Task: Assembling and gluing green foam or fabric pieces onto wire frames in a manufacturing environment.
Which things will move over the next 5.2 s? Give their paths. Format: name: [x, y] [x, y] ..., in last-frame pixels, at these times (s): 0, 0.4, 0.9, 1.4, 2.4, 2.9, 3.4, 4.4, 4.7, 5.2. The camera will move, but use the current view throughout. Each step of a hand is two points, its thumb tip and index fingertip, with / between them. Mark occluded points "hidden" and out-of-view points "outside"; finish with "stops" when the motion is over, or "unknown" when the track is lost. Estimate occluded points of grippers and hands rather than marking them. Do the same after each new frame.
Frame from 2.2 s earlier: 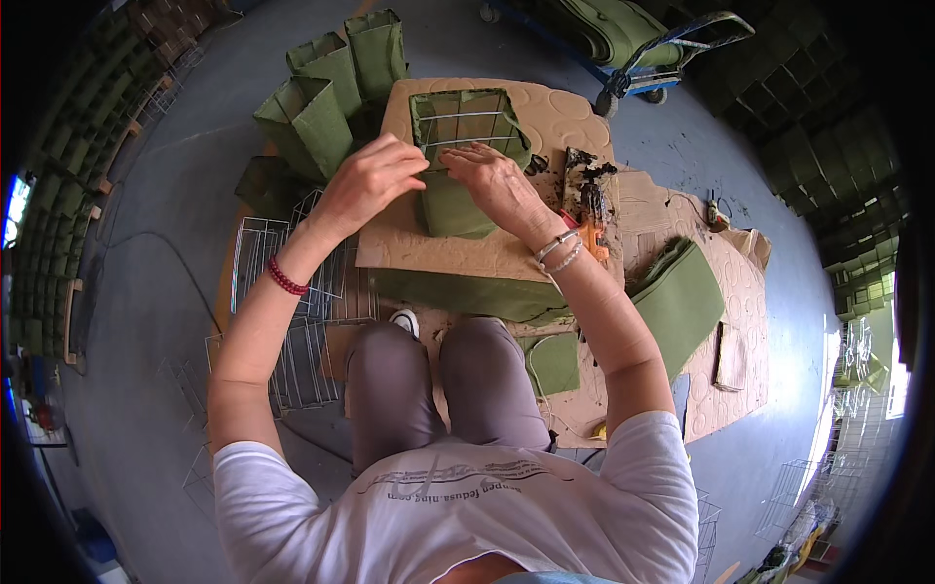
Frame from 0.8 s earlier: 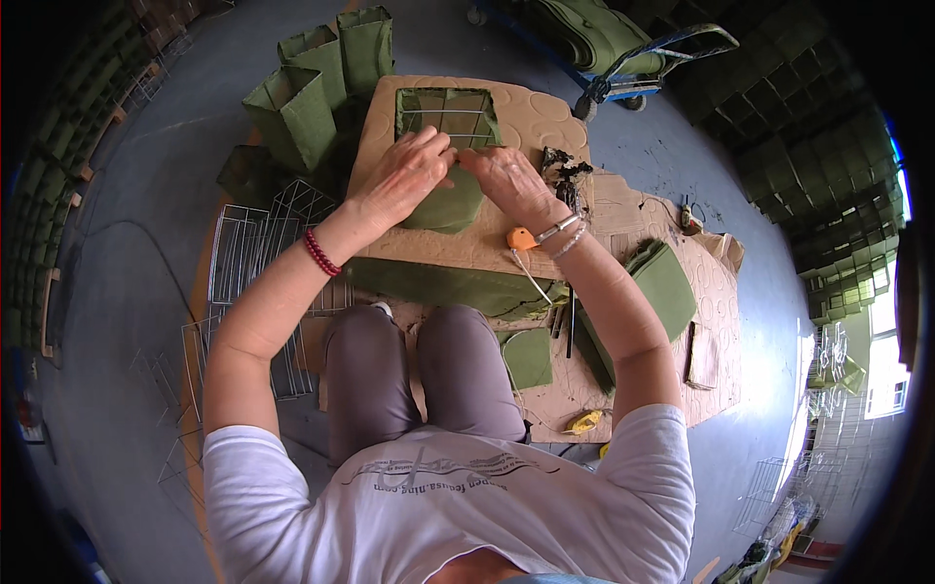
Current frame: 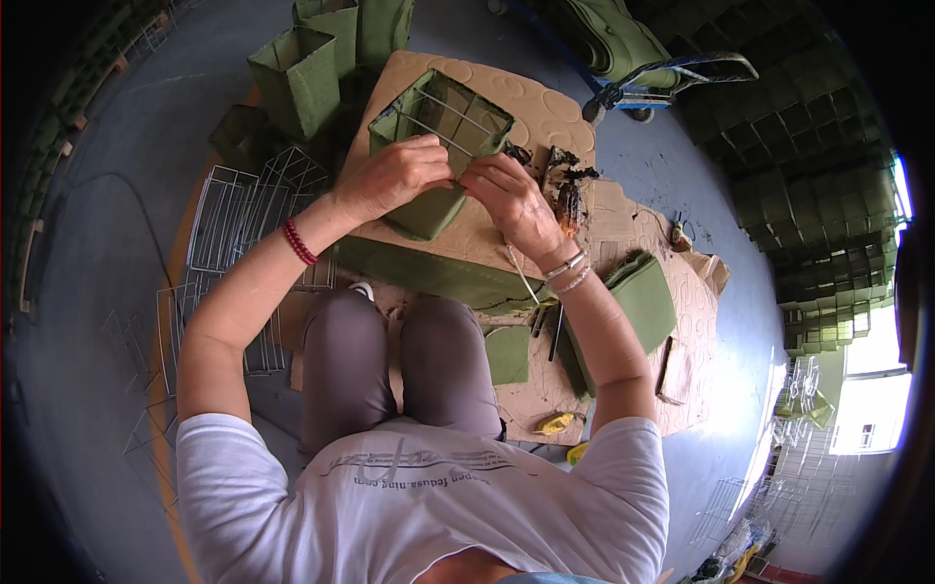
green fabric-covered wire frame basket: [435, 149] [436, 152] [436, 140] [440, 138] [443, 140] [443, 138] [438, 140] [445, 133] [421, 131] [419, 136]
left hand: [443, 183]/[451, 171] [441, 195]/[457, 168] [467, 189]/[458, 192] [422, 177]/[429, 157] [431, 167]/[429, 169] [418, 173]/[427, 151] [429, 160]/[423, 161] [433, 167]/[422, 172] [428, 159]/[425, 158] [438, 162]/[432, 163]
right hand: [478, 197]/[467, 179] [500, 176]/[494, 153] [494, 173]/[495, 157] [452, 168]/[448, 154] [474, 169]/[460, 153] [462, 169]/[447, 150] [448, 162]/[445, 158] [456, 164]/[453, 157] [461, 153]/[451, 141] [455, 156]/[450, 141]

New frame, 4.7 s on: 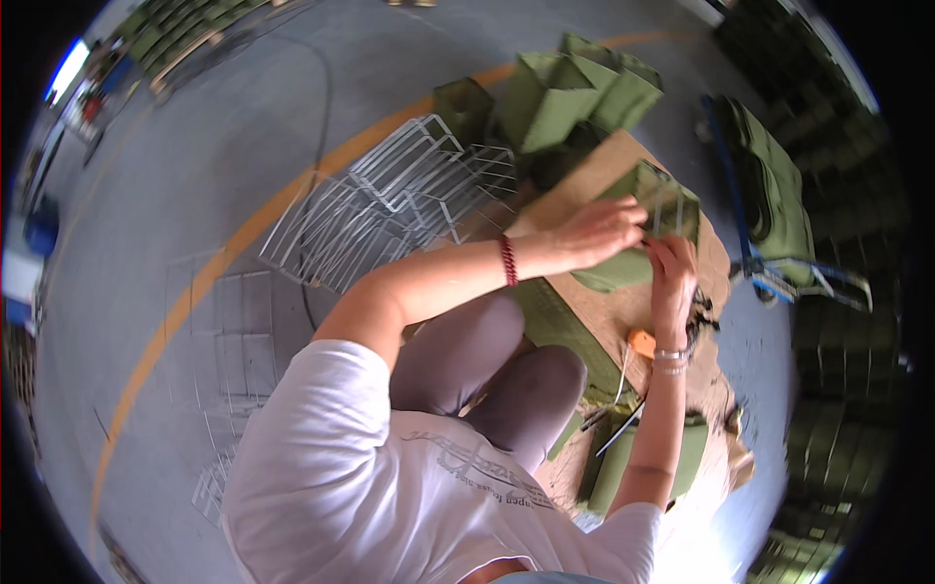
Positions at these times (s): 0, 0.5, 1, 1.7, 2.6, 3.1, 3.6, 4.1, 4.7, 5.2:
green fabric-covered wire frame basket: [640, 222] [636, 225] [633, 226] [627, 227] [643, 240] stops
left hand: [633, 246]/[631, 243] [638, 253]/[634, 250] [648, 246]/[639, 244] [659, 255]/[648, 253] [644, 280]/[639, 277] [639, 255]/[647, 250] [646, 254]/[642, 253] [640, 252]/[648, 246] [635, 235]/[639, 230] [637, 252]/[646, 247]
right hand: [656, 257]/[656, 245] [650, 257]/[654, 243] [653, 258]/[653, 246] [670, 265]/[665, 249] [653, 284]/[654, 276] [669, 289]/[679, 269] [664, 273]/[663, 264] [656, 271]/[663, 252] [656, 253]/[654, 244] [663, 264]/[664, 255]

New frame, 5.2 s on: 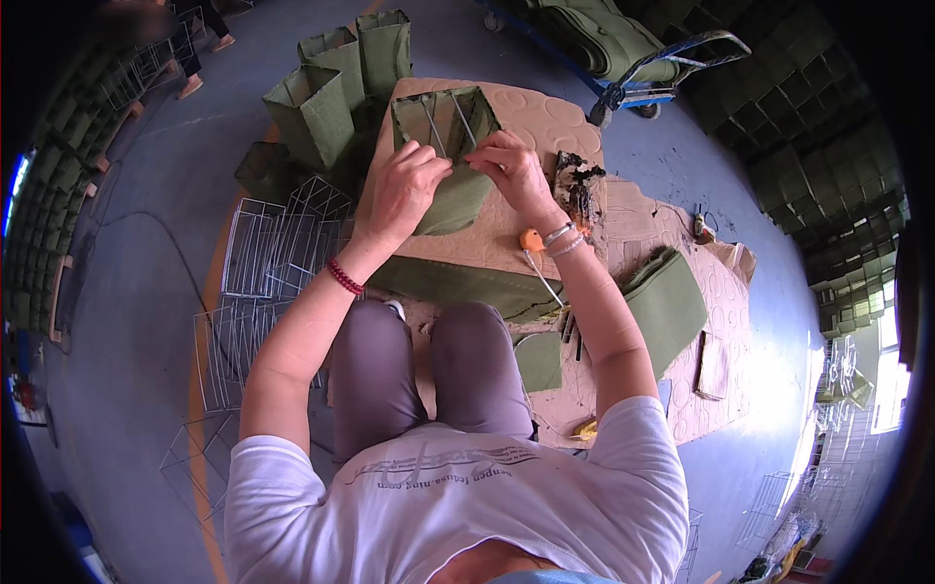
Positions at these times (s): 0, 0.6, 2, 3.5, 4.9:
green fabric-covered wire frame basket: [446, 155] [450, 153] [452, 150] [443, 146] [429, 138]
black-handled scissors: hidden [534, 162] hidden hidden [510, 160]
left hand: [445, 175]/[447, 165] [449, 178]/[452, 164] [451, 155]/[447, 150] [453, 153]/[451, 142] [456, 114]/[453, 99]
right hand: [478, 163]/[472, 155] [478, 166]/[471, 149] [498, 151]/[492, 142] [480, 139]/[479, 133] [513, 165]/[518, 163]

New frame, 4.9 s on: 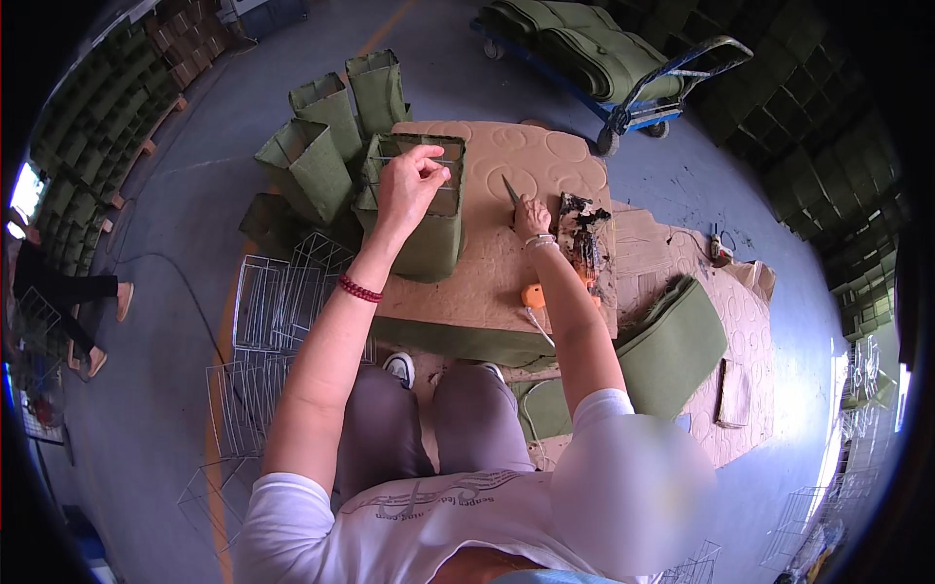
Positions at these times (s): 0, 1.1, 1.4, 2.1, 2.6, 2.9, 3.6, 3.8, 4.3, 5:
black-handled scissors: [516, 203] [484, 260] [482, 254] [466, 241] [463, 239] [471, 237] [494, 268] [448, 256] [396, 207] [401, 207]
left hand: [445, 171]/[442, 153] [444, 180]/[452, 162] [445, 182]/[453, 163] [445, 183]/[454, 166] [425, 155]/[434, 142] [303, 154]/[298, 147] [387, 157]/[380, 157] stops
right hand: [519, 208]/[524, 206] [521, 261]/[474, 272] [507, 241]/[463, 263] [490, 236]/[448, 246] [480, 237]/[448, 242] [491, 237]/[449, 241] [496, 286]/[471, 275] [436, 278]/[450, 272] [388, 238]/[420, 217] [394, 237]/[422, 218]

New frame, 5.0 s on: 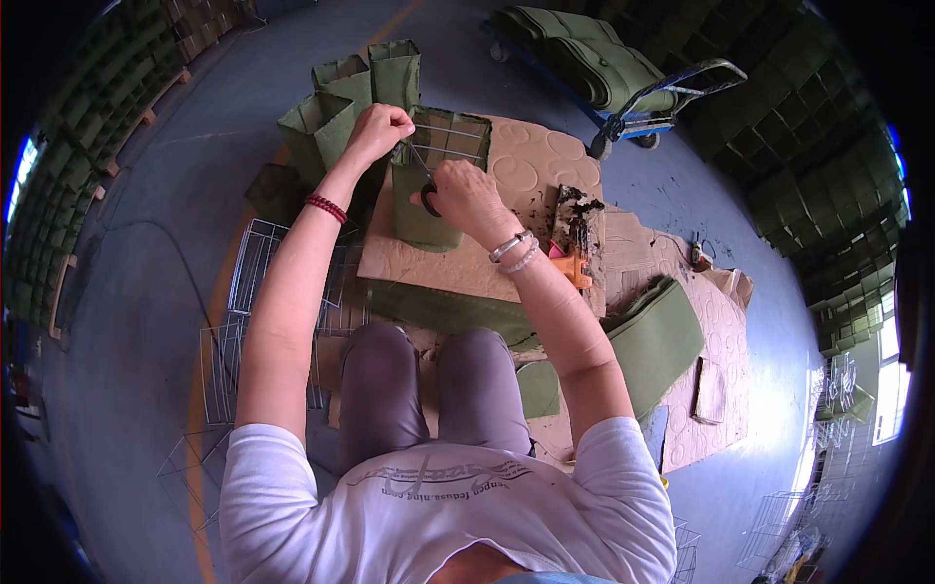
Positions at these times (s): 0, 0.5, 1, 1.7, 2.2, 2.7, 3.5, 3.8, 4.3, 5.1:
black-handled scissors: [425, 175] [428, 176] [437, 173] [448, 166] [546, 162] [545, 209] hidden hidden [523, 209] [523, 209]
left hand: [410, 130]/[406, 131] [416, 130]/[410, 131] [418, 124]/[413, 124] [452, 124]/[452, 125] [365, 133]/[364, 144] [359, 210]/[358, 221] [411, 191]/[412, 174] [437, 184]/[439, 177] [459, 185]/[450, 187] [450, 219]/[441, 219]
right hand: [417, 201]/[442, 187] [415, 203]/[445, 187] [421, 206]/[460, 199] [424, 178]/[462, 188] [528, 163]/[533, 141] [540, 206]/[546, 213] [489, 203]/[486, 175] [468, 189]/[458, 178] [480, 186]/[472, 173] [481, 207]/[483, 205]

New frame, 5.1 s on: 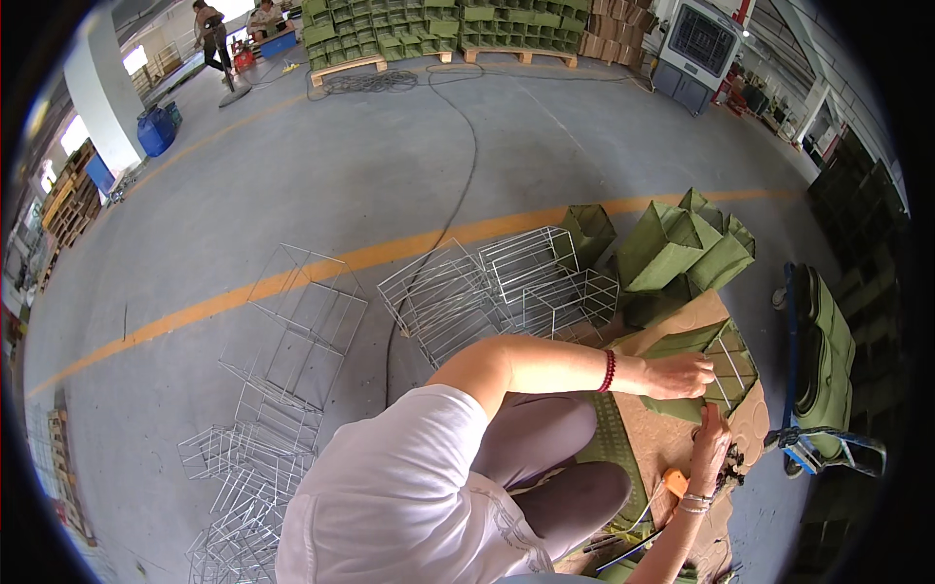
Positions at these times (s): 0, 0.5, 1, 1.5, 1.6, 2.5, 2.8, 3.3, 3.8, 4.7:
green fabric-covered wire frame basket: [698, 372] [693, 378] [691, 387] [682, 384] [685, 383] [696, 390] stops
orange hot glue gun: [678, 485] [678, 485] [678, 485] [678, 485] [678, 485] [677, 493] [672, 488] [683, 494] [696, 520] [683, 527]
left hand: [690, 396]/[685, 390] [664, 408]/[672, 403] [666, 389]/[676, 384] [707, 346]/[706, 329] [713, 339]/[710, 327] [724, 349]/[728, 332] [702, 400]/[719, 362] [697, 394]/[713, 358] [719, 409]/[738, 352] [711, 409]/[734, 341]
right hand: [708, 410]/[709, 410] [683, 431]/[685, 414] [667, 438]/[671, 425] [700, 441]/[715, 433] [711, 432]/[726, 424] [685, 486]/[683, 485] [685, 482]/[672, 488] [692, 485]/[688, 482] [718, 519]/[730, 503] [681, 479]/[690, 460]

